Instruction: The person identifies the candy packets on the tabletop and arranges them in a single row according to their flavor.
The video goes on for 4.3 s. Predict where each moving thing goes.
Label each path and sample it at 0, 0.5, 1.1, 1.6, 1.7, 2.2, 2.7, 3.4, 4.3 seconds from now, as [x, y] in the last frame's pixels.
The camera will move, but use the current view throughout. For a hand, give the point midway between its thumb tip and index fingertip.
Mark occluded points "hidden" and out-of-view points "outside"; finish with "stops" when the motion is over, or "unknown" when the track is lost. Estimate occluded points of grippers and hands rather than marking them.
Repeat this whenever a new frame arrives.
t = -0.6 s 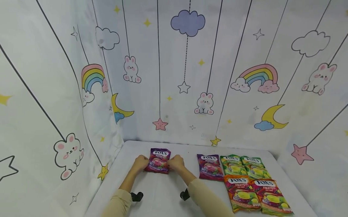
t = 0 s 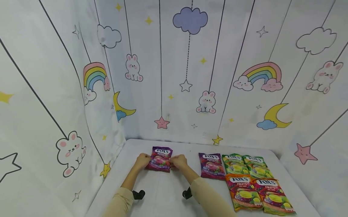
purple Fox's berries candy packet: [160, 159] [160, 159] [162, 156] [167, 154] [168, 154] [174, 156] [179, 158] [187, 163] [188, 164]
left hand: [151, 160] [152, 157] [154, 155] [159, 154] [160, 154] [166, 155] [171, 157] [179, 163] [181, 164]
right hand: [170, 161] [170, 160] [172, 158] [177, 156] [178, 156] [184, 158] [190, 160] [197, 164] [199, 165]

